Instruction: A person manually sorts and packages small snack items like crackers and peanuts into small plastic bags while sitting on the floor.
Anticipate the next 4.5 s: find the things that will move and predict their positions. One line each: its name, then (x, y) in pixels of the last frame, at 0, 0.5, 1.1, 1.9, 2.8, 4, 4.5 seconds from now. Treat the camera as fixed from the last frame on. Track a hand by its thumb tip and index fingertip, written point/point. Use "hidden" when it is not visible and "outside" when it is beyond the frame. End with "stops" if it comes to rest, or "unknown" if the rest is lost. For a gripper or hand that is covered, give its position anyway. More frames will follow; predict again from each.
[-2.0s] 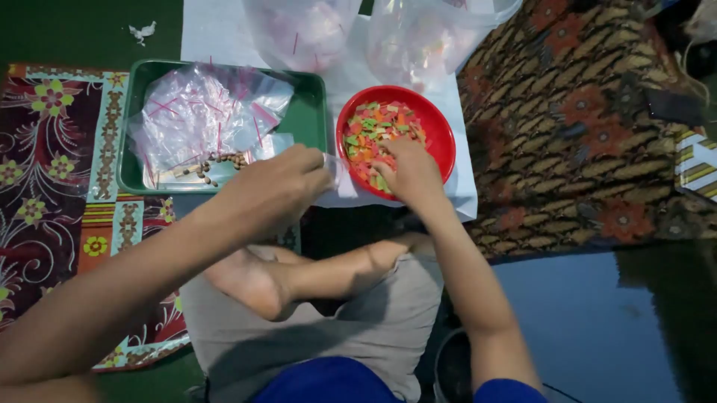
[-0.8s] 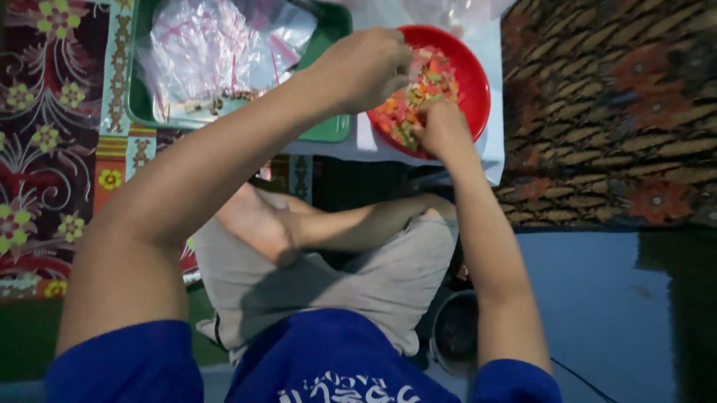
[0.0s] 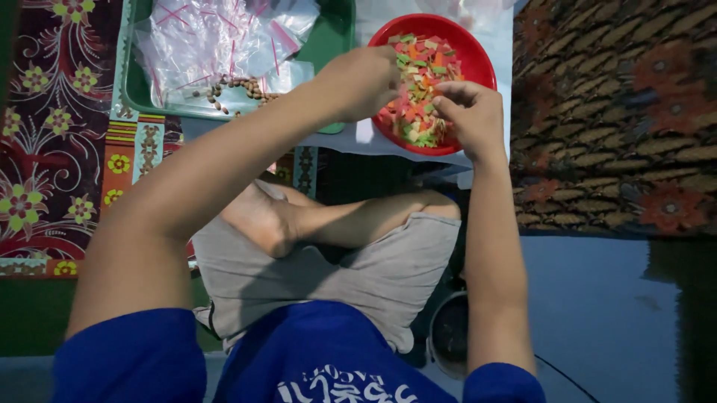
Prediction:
small clear zip bag: (410, 90) (417, 86) (415, 87) (410, 112) (513, 92) hidden hidden
pinch of colorful crackers: (432, 92) (421, 71) (415, 94) (407, 118) (485, 88) hidden hidden
left hand: (394, 91)/(388, 89) (398, 98)/(405, 67) (392, 96)/(402, 62) (403, 98)/(408, 92) (419, 170)/(428, 162) (327, 131)/(320, 129) (232, 68)/(231, 63)
right hand: (439, 104)/(437, 90) (431, 79)/(432, 65) (409, 120)/(431, 82) (420, 109)/(421, 103) (532, 111)/(520, 119) (329, 210)/(330, 212) (321, 201)/(321, 201)

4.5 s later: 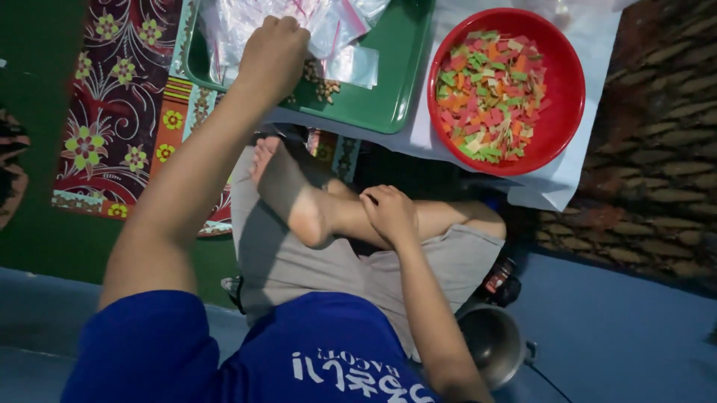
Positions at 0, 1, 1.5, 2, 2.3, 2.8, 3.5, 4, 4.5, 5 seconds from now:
small clear zip bag: hidden (383, 185) (381, 177) (379, 172) stops
left hand: (295, 47)/(296, 42) (389, 170)/(374, 188) (368, 178)/(363, 184) (374, 177)/(365, 180) (374, 175)/(366, 175) (379, 181)/(373, 180) (384, 183)/(370, 187) (377, 182)/(368, 183) (374, 182)/(368, 180) (371, 176)/(365, 178)
right hand: (364, 198)/(365, 196) (399, 178)/(399, 178) (386, 183)/(389, 173) (391, 181)/(396, 168) (383, 179)/(387, 176) (385, 178)/(384, 179) (390, 178)/(386, 177) (381, 180)/(383, 176) (391, 179)/(385, 173) (386, 180)/(380, 181)

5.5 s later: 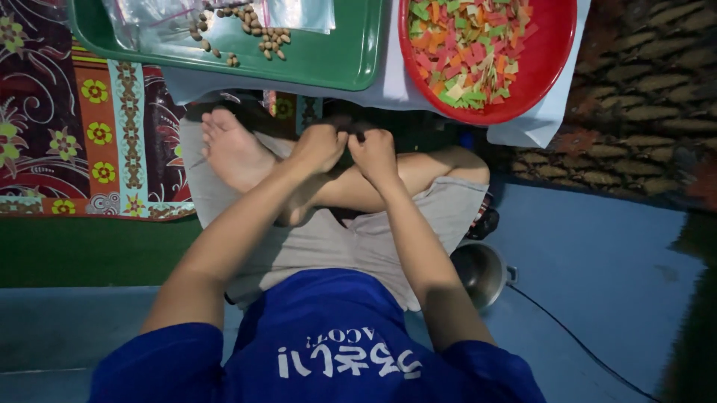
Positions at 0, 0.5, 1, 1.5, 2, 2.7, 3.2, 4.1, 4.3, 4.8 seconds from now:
small clear zip bag: (348, 129) (354, 126) (363, 165) (455, 1) outside (494, 0) (491, 14) (472, 43) (471, 48) outside
pinch of colorful crackers: hidden hidden hidden hidden outside outside (502, 1) (468, 55) (467, 58) outside
left hand: (342, 132)/(332, 146) (341, 133)/(346, 131) (350, 175)/(348, 166) (444, 11)/(438, 4) (444, 7)/(438, 0) (477, 14)/outside (480, 13)/outside (477, 23)/(468, 16) (476, 24)/(474, 18) (419, 111)/(426, 89)
right hand: (352, 136)/(359, 147) (358, 132)/(363, 144) (379, 166)/(385, 174) (489, 7)/outside (521, 1)/outside outside (521, 1)/outside (496, 29)/(495, 14) (491, 34)/(493, 28) (645, 12)/(668, 1)

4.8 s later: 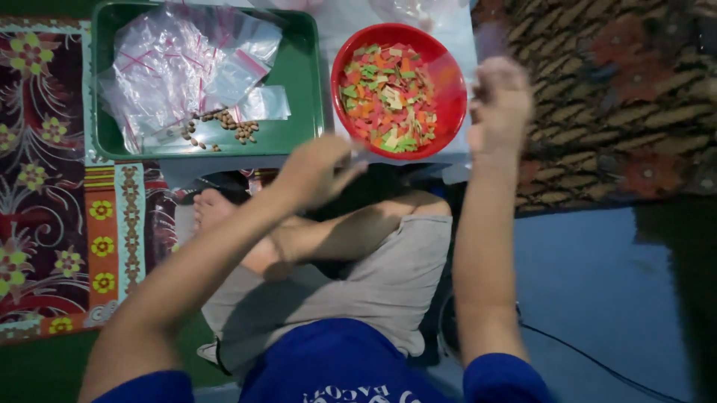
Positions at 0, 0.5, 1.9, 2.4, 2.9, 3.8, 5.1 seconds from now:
small clear zip bag: hidden hidden hidden (293, 151) (328, 239) (330, 219) (354, 234)
left hand: (359, 170)/(359, 153) (320, 235)/(319, 227) (266, 115)/(264, 119) (274, 151)/(285, 141) (323, 252)/(315, 226) (323, 238)/(327, 214) (333, 249)/(336, 239)

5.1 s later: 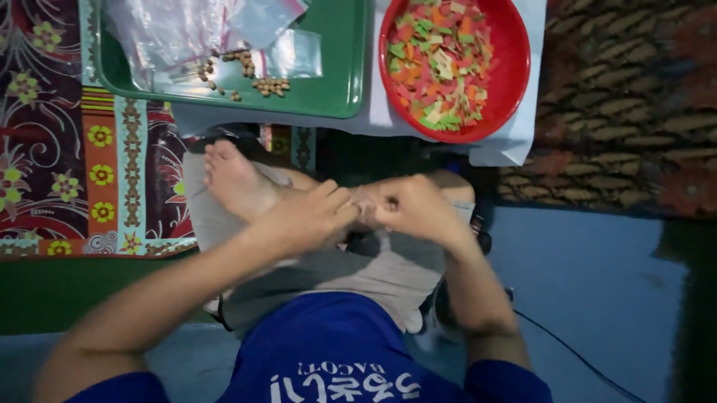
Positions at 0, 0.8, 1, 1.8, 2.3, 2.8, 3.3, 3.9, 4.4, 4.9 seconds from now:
small clear zip bag: (369, 208) (421, 85) (416, 82) (427, 69) (433, 69) (441, 71) (422, 115) (380, 166) (478, 103) hidden
pinch of colorful crackers: hidden hidden hidden (475, 53) (436, 61) (438, 76) hidden hidden (453, 111) hidden
left hand: (344, 221)/(348, 211) (397, 86)/(403, 80) (393, 78)/(400, 73) (415, 70)/(423, 51) (427, 65)/(423, 39) (424, 78)/(429, 40) (421, 108)/(421, 98) (377, 160)/(378, 161) (338, 178)/(340, 156) (329, 201)/(325, 192)
right hand: (375, 211)/(387, 213) (459, 75)/(462, 65) (465, 67)/(465, 61) (481, 64)/(476, 64) (448, 67)/(450, 53) (442, 88)/(468, 52) (423, 109)/(429, 104) (381, 161)/(382, 161) (511, 105)/(515, 126) outside

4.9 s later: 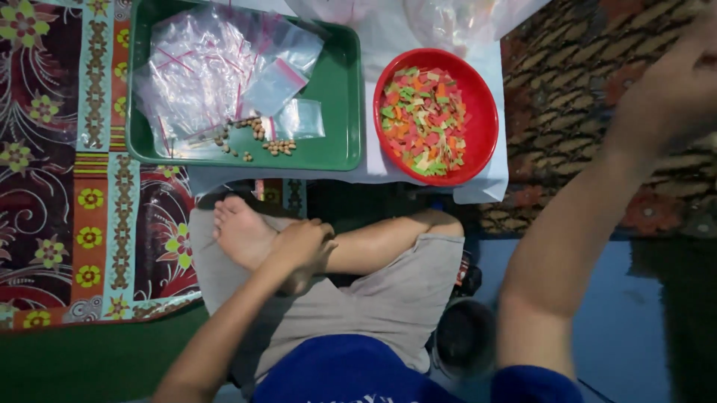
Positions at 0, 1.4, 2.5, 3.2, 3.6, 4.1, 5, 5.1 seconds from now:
small clear zip bag: hidden hidden (349, 237) (342, 218) (345, 227) (335, 237) (403, 162) (403, 156)
left hand: (333, 245)/(327, 237) (295, 129)/(295, 131) (339, 240)/(333, 233) (335, 248)/(338, 222) (337, 239)/(334, 226) (332, 246)/(332, 253) (388, 171)/(392, 166) (391, 160)/(389, 161)
right hand: (707, 25)/(682, 12) (358, 225)/(358, 223) (354, 240)/(357, 233) (340, 240)/(348, 236) (343, 236)/(347, 248) (343, 253)/(353, 261) (430, 134)/(432, 115) (422, 129)/(429, 110)

